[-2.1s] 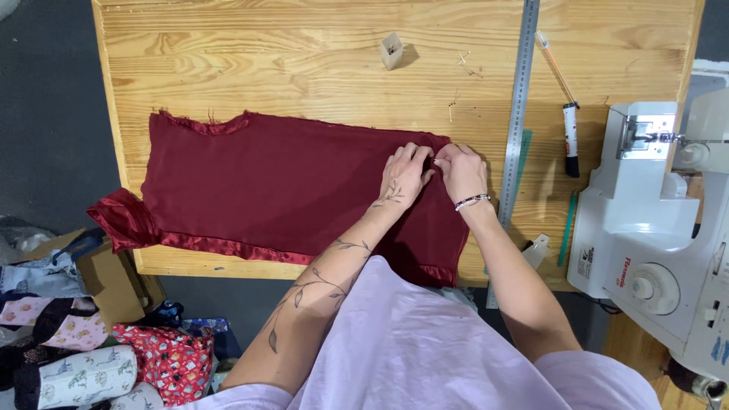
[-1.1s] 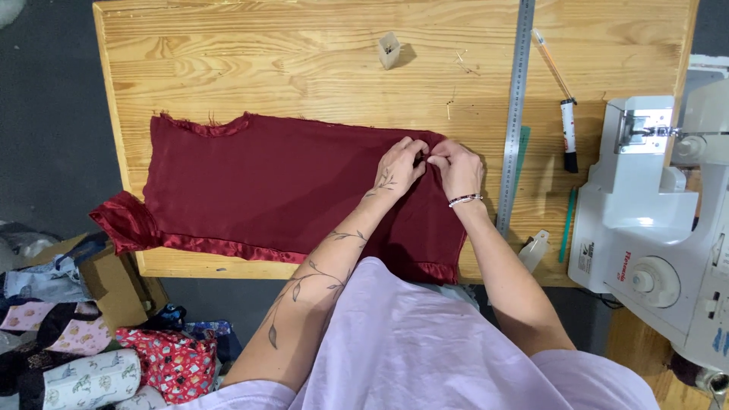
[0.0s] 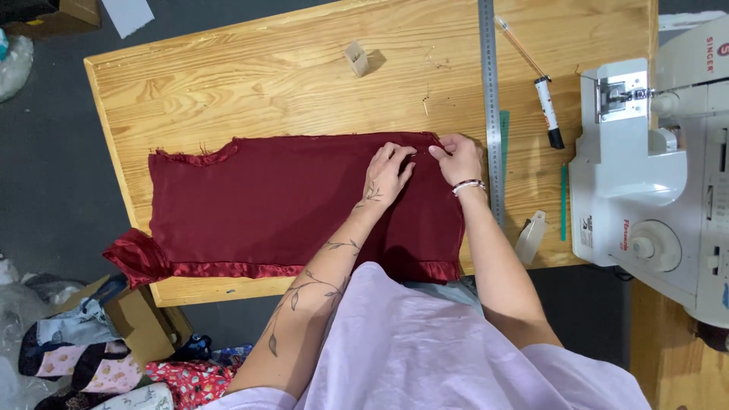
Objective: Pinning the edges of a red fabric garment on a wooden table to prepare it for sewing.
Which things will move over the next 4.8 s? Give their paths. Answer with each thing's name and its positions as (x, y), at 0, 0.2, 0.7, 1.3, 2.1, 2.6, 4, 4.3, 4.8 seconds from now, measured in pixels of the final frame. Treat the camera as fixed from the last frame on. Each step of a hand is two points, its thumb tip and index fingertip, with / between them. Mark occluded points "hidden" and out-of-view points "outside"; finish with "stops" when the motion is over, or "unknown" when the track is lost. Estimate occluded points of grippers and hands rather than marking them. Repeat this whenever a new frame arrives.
sewing pin: hidden hidden hidden hidden hidden (458, 125) (375, 156) stops
left hand: (412, 164)/(414, 153) (414, 165)/(414, 151) (401, 176)/(401, 143) (358, 190)/(342, 153) (350, 192)/(335, 155) (351, 189)/(336, 153) (368, 183)/(367, 164) (362, 171)/(365, 160) (361, 162)/(364, 158)
right hand: (431, 149)/(439, 143) (435, 147)/(445, 136) (401, 170)/(412, 139) (393, 177)/(407, 141) (443, 107)/(449, 106) (475, 119)/(464, 118) (388, 157)/(385, 152) stops

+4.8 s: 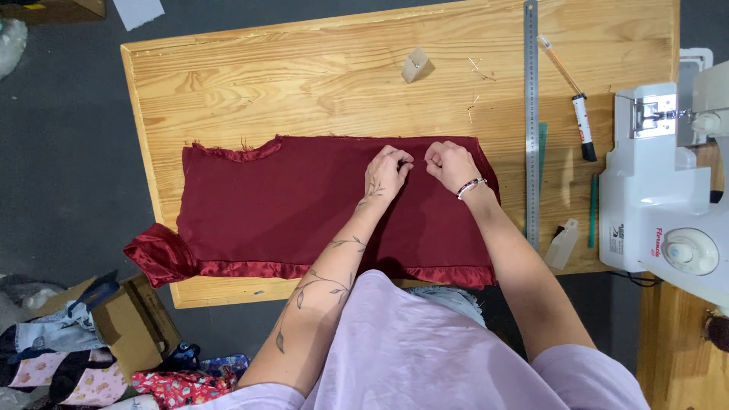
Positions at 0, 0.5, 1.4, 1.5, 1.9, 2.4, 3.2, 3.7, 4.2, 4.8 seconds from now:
sewing pin: hidden hidden hidden hidden hidden hidden hidden (471, 101) (477, 120) (384, 159)
left hand: (409, 166)/(411, 162) (408, 167)/(408, 159) (408, 167)/(408, 158) (408, 167)/(408, 158) (408, 168)/(408, 159) (409, 168)/(411, 158) (441, 204)/(420, 162) (386, 189)/(365, 155) (380, 185)/(366, 146) (379, 185)/(364, 145)
right hand: (430, 165)/(429, 161) (430, 166)/(428, 161) (422, 163)/(421, 160) (422, 163)/(421, 160) (419, 162)/(418, 160) (420, 165)/(430, 150) (462, 116)/(468, 108) (464, 115)/(465, 112) (480, 126)/(477, 122) (385, 164)/(385, 159)

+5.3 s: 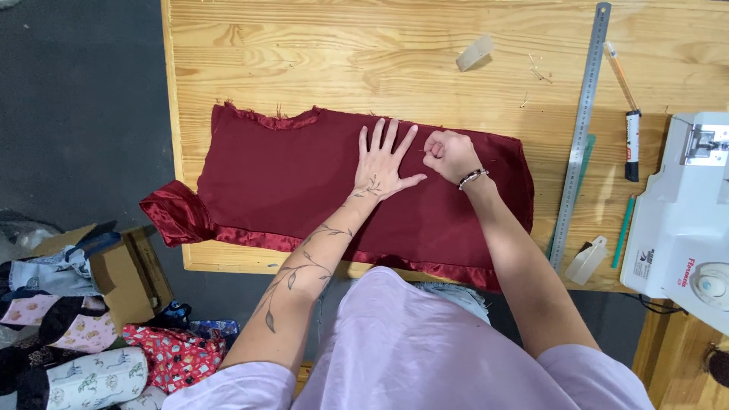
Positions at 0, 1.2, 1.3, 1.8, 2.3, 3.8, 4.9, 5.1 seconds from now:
sewing pin: (425, 151) (418, 156) (419, 155) (412, 157) (409, 155) hidden hidden hidden
sewing pin: hidden hidden hidden hidden hidden (514, 158) (396, 136) (388, 141)
left hand: (423, 180)/(416, 128) (417, 183)/(400, 151) (417, 185)/(401, 152) (410, 185)/(403, 155) (410, 185)/(406, 153) (430, 198)/(422, 156) (377, 169)/(361, 127) (378, 172)/(369, 131)
right hand: (427, 158)/(427, 152) (420, 153)/(419, 151) (420, 153)/(418, 151) (414, 156)/(427, 148) (412, 157)/(420, 144) (516, 159)/(522, 161) (397, 141)/(397, 136) (390, 145)/(389, 140)

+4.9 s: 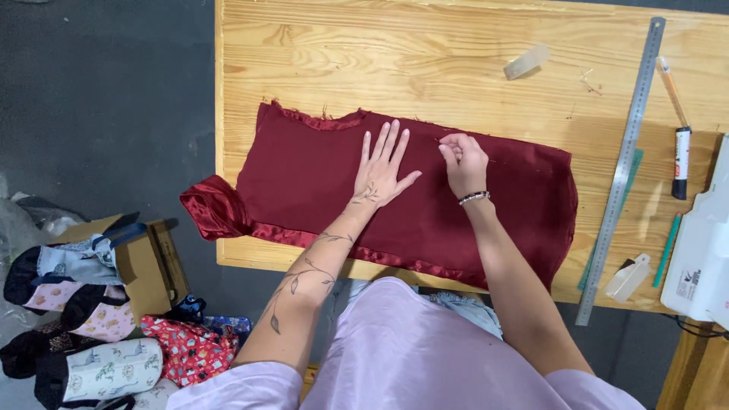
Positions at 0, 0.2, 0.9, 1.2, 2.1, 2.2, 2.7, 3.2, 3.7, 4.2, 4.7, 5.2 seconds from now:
sewing pin: (440, 141) (430, 146) (426, 156) (426, 154) (417, 153) (415, 154) (411, 150) stops
sewing pin: hidden hidden hidden hidden hidden hidden hidden hidden (562, 113) (438, 124) (388, 119) (416, 111)
left hand: (421, 174)/(408, 131) (422, 176)/(416, 134) (416, 182)/(409, 152) (414, 185)/(407, 153) (411, 189)/(407, 153) (411, 190)/(407, 154) (419, 193)/(414, 153) (380, 121)/(375, 106) (372, 118)/(373, 119) (358, 121)/(345, 124) (347, 132)/(337, 130) (387, 148)/(384, 116)
right hand: (442, 147)/(443, 141) (434, 150)/(434, 145) (428, 158)/(428, 154) (429, 158)/(428, 152) (420, 154)/(419, 149) (418, 155)/(421, 146) (528, 129)/(532, 123) (561, 114)/(569, 117) (564, 114)/(574, 113) (445, 127)/(441, 126) (392, 117)/(387, 116) (420, 109)/(417, 108)

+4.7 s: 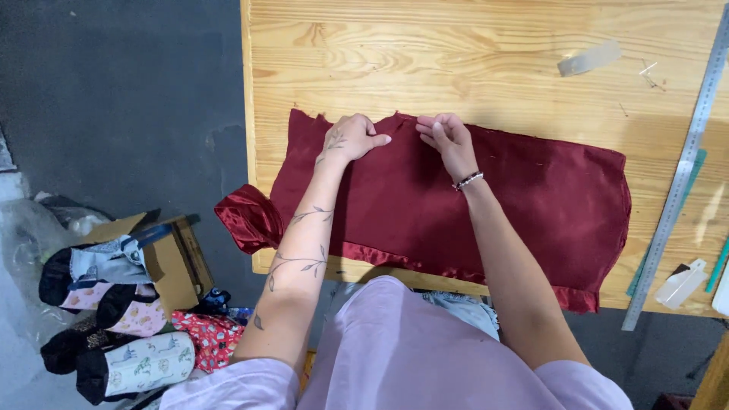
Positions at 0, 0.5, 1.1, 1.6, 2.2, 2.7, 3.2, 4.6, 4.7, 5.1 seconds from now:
sewing pin: (432, 125) (462, 115) (508, 137) (496, 135) (425, 149) (424, 150) (423, 152) hidden hidden hidden
left hand: (388, 140)/(376, 137) (432, 157)/(431, 124) (415, 165)/(401, 116) (438, 178)/(429, 133) (430, 191)/(412, 146) (428, 199)/(409, 153) (426, 195)/(409, 151) (425, 193)/(414, 153) (429, 194)/(420, 154) (440, 184)/(435, 152)
right hand: (437, 123)/(431, 122) (467, 113)/(463, 112) (512, 137)/(511, 131) (499, 133)/(493, 131) (432, 157)/(431, 149) (427, 158)/(430, 150) (428, 152)/(428, 150) (469, 136)/(478, 133) (559, 128)/(558, 127) (591, 114)/(621, 106)

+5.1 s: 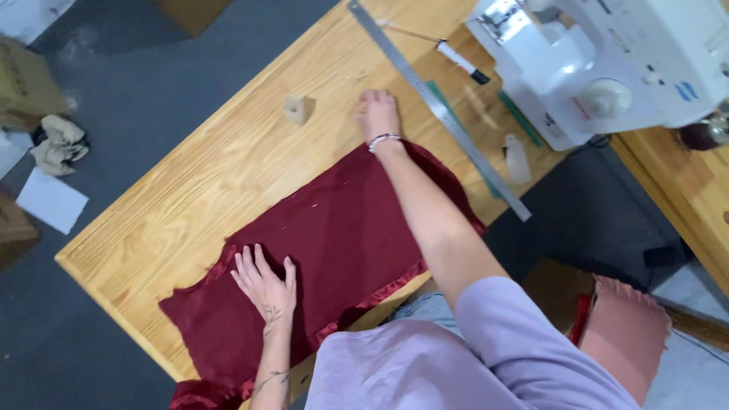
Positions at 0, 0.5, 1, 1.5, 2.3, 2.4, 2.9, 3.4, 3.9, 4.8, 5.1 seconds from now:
sewing pin: hidden hidden (392, 130) (385, 141) (267, 248) (258, 241) (256, 232) stops
left hand: (286, 259)/(258, 246) (296, 256)/(264, 240) (299, 255)/(266, 238) (300, 255)/(265, 238) (247, 306)/(213, 291) (239, 311)/(203, 298) (199, 316)/(168, 305) (184, 319)/(166, 326) (175, 318)/(162, 325) (152, 321)/(159, 320) (185, 328)/(181, 327)
right hand: (355, 117)/(363, 98) (356, 112)/(359, 108) (391, 132)/(392, 130) (390, 141)/(389, 142) (271, 246)/(267, 246) (259, 241)/(255, 240) (256, 231)/(253, 229) stops

